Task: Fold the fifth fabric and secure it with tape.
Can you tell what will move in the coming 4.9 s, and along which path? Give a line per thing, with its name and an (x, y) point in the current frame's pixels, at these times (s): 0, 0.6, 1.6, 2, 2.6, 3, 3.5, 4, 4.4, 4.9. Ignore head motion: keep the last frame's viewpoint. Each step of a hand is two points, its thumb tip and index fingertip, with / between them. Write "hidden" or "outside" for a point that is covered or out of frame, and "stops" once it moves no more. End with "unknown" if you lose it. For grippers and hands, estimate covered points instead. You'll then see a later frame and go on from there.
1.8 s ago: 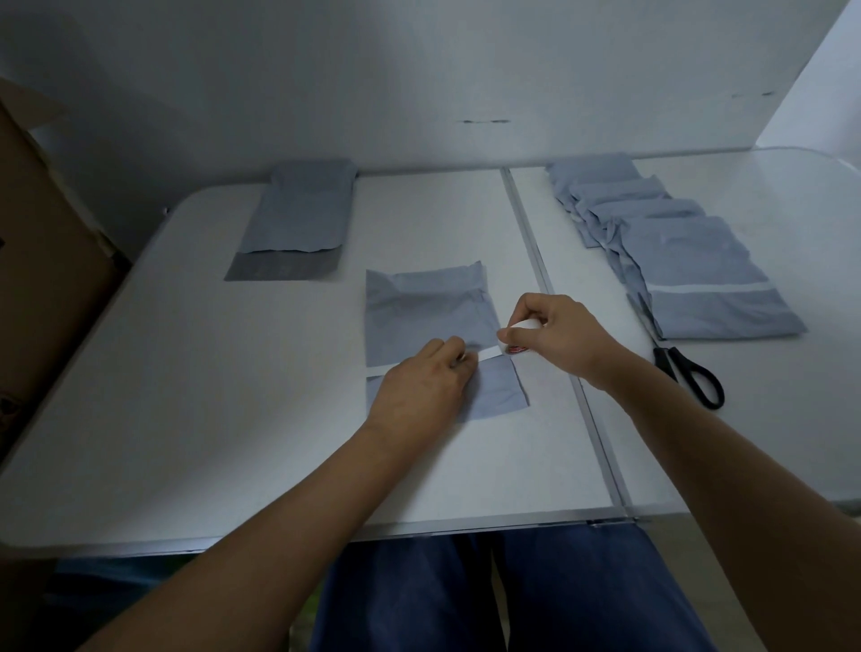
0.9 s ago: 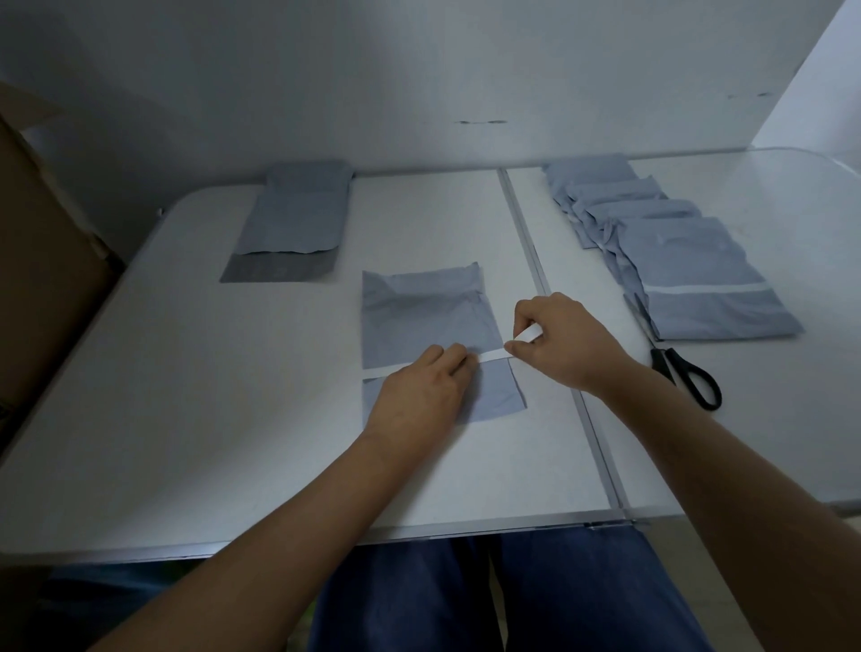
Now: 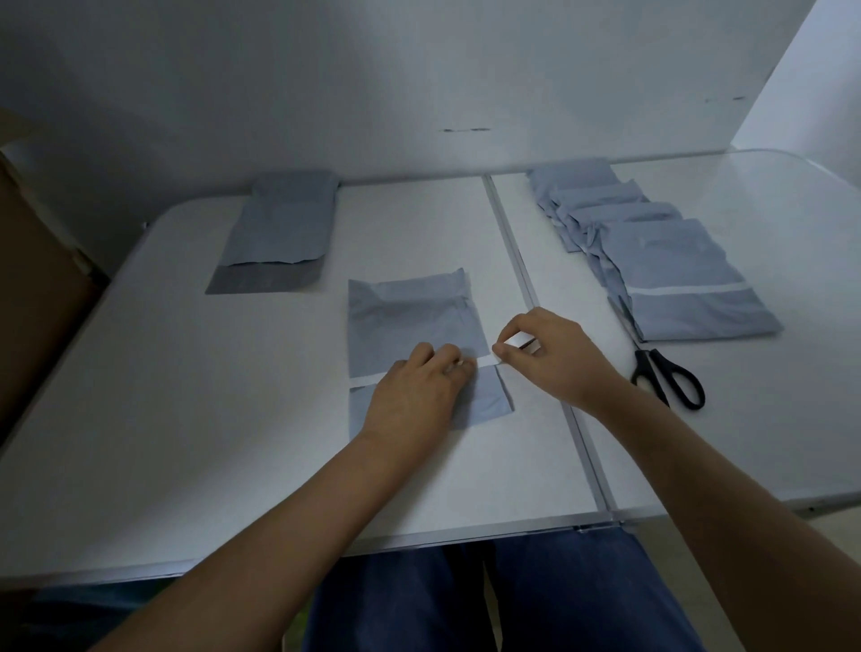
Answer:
white tape roll: (521, 345) (522, 334) (550, 351) (569, 367) (589, 402) (557, 443) (557, 443) (552, 423) (537, 378) (530, 364)
black-handled scissors: (647, 355) (647, 355) (647, 355) (650, 357) (637, 375) (569, 387) (544, 404) (584, 380) (591, 431) (550, 418)
left hand: (450, 377)/(473, 338) (448, 399)/(473, 364) (463, 342)/(484, 329) (482, 358)/(492, 338) (466, 354)/(477, 344) (460, 377)/(474, 362) (458, 386)/(473, 362) (502, 372)/(510, 367) (497, 334)/(504, 336) (499, 330)/(507, 330)
right hand: (496, 344)/(499, 345) (496, 334)/(505, 338) (539, 310)/(535, 325) (676, 389)/(686, 374) (640, 386)/(657, 369) (554, 380)/(551, 409) (524, 395)/(530, 426) (570, 374)/(564, 406) (578, 436)/(584, 462) (524, 415)/(537, 432)

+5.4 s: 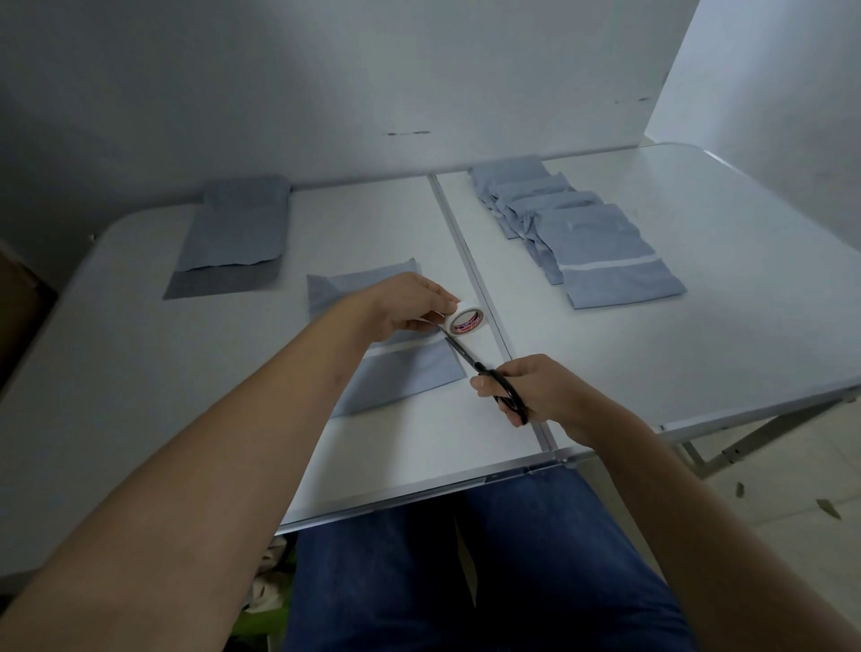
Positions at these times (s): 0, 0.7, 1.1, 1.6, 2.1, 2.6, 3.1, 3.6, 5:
white tape roll: (465, 319) (467, 316) (368, 266) (254, 328) stops
black-handled scissors: (490, 375) (490, 381) (495, 320) (477, 298) stops
left hand: (451, 310)/(459, 309) (450, 309)/(456, 308) (363, 267)/(367, 263) (252, 339)/(255, 323) (377, 364)/(392, 346) (376, 375)/(385, 341) (376, 373)/(384, 344) (376, 380)/(386, 342) (317, 368)/(315, 374)
right hand: (471, 378)/(480, 393) (471, 383)/(482, 400) (488, 337)/(505, 339) (475, 308)/(498, 313) (413, 360)/(393, 332) (395, 370)/(393, 338) (441, 367)/(442, 331) (378, 384)/(381, 344) (356, 413)/(380, 352)

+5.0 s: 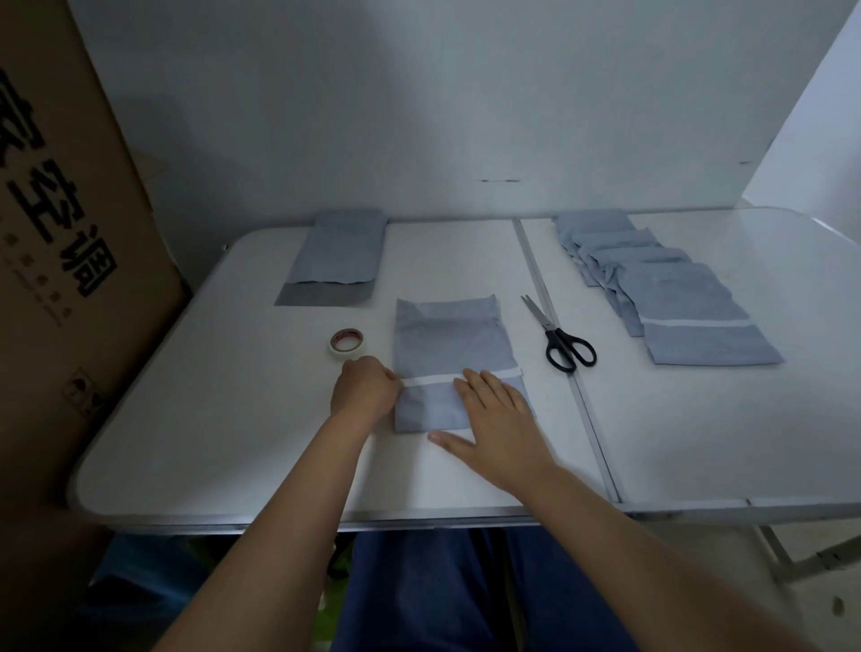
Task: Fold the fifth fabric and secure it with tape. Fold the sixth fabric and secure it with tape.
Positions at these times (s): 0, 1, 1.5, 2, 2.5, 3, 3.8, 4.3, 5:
gray-blue fabric piece: (456, 360) (456, 361) (448, 348) (437, 336) (480, 327) (675, 279) (728, 360) (710, 368) (714, 337)
left hand: (396, 383)/(393, 389) (400, 379)/(391, 379) (389, 365)/(395, 394) (389, 369)/(398, 383) (417, 334)/(428, 341) (634, 239)/(628, 244) (690, 375)/(684, 381) (700, 354)/(699, 337) (683, 346)/(684, 313)
right hand: (435, 429)/(457, 377) (514, 376)/(527, 384) (495, 333)/(504, 323) (470, 302)/(483, 289) (503, 266)/(522, 255) (768, 241)/(770, 237) (798, 380)/(790, 378) (721, 358)/(719, 340) (694, 331)/(689, 310)

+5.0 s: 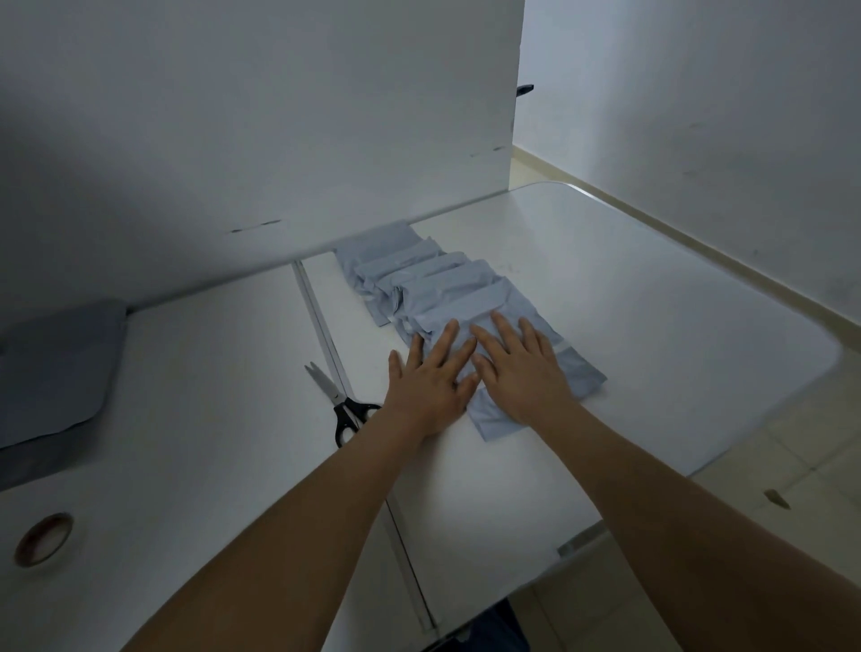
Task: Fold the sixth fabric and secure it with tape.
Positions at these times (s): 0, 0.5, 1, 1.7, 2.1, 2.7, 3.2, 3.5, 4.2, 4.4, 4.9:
gray-blue fabric piece: (47, 387) (47, 387) (47, 387) (96, 403) (215, 484) (233, 515) (225, 522) (204, 514) (209, 504) stops
left hand: (477, 372)/(472, 333) (353, 391)/(353, 352) (74, 448)/(64, 414) (150, 392)/(151, 408) (286, 489)/(275, 507) (220, 503)/(224, 458) (179, 559)/(203, 513) outside/(159, 609) (129, 602)/(95, 565) (136, 606)/(131, 601) (119, 633)/(130, 621)
right hand: (479, 357)/(478, 325) (364, 370)/(361, 339) (196, 430)/(180, 405) (232, 415)/(208, 385) (314, 453)/(275, 454) (342, 527)/(309, 557) (331, 531)/(293, 546) (319, 528)/(318, 526) (301, 501)/(308, 457) (303, 502)/(303, 468) (306, 507)/(307, 494)

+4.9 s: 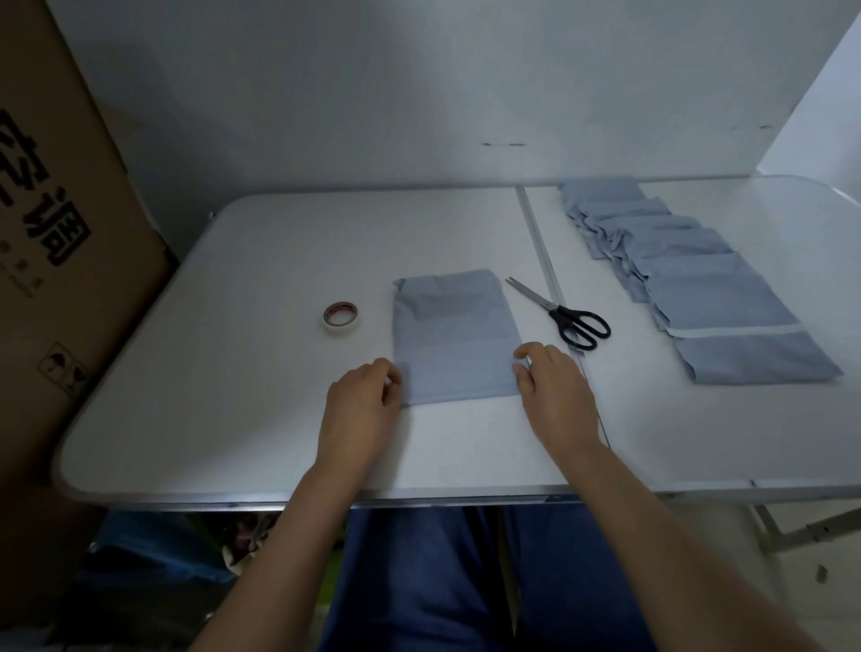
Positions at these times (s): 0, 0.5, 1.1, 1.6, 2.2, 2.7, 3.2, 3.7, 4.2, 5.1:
white tape roll: (340, 319) (340, 319) (340, 319) (340, 319) (340, 319) (340, 319) (340, 319) (343, 316) (431, 292) (428, 294)
left hand: (388, 386)/(394, 383) (468, 406)/(479, 367) (456, 419)/(468, 372) (466, 415)/(477, 376) (455, 419)/(467, 377) (418, 395)/(425, 354) (443, 389)/(445, 348) (351, 321)/(344, 311) (424, 319)/(426, 306) (420, 290)/(420, 294)
right hand: (521, 365)/(521, 358) (521, 364)/(521, 354) (446, 422)/(456, 376) (516, 432)/(534, 378) (476, 391)/(487, 349) (477, 391)/(486, 348) (479, 395)/(490, 348) (485, 312)/(480, 287) (458, 268)/(434, 284) (443, 289)/(435, 288)

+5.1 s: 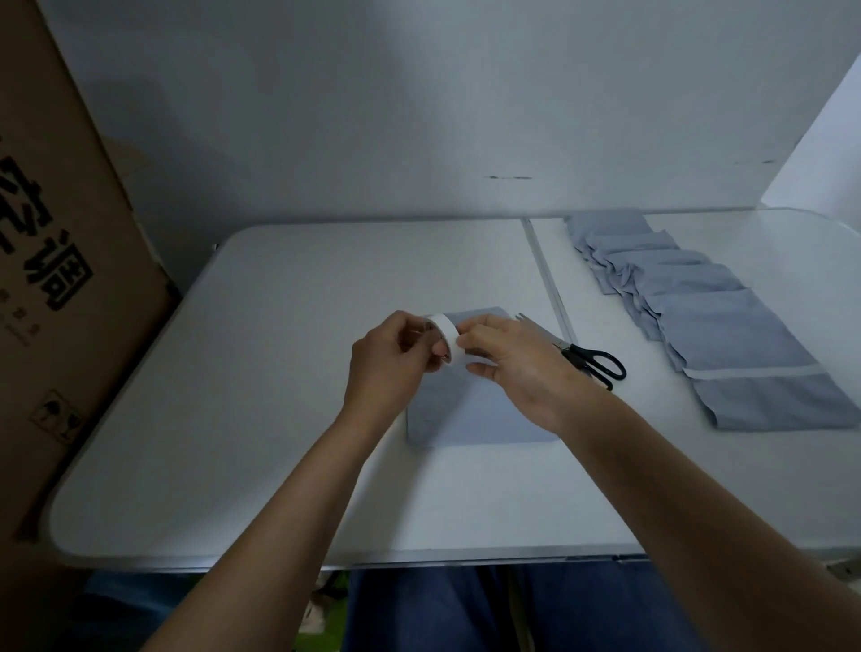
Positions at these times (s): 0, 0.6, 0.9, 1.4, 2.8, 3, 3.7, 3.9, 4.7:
white tape roll: (441, 340) (450, 342) (448, 350) (460, 352) (482, 338) (484, 343) (509, 354) stops
left hand: (433, 335)/(433, 339) (442, 338)/(452, 363) (447, 367)/(464, 373) (455, 349)/(454, 332) (468, 340)/(470, 345) (477, 347)/(471, 330) (486, 366)/(496, 367) (486, 369)/(496, 368) (490, 368)/(501, 361)
right hand: (457, 335)/(449, 335) (462, 339)/(445, 345) (458, 348)/(439, 348) (466, 362)/(457, 354) (474, 349)/(473, 331) (479, 351)/(471, 342) (502, 353)/(499, 363) (500, 355)/(498, 363) (509, 342)/(494, 344)

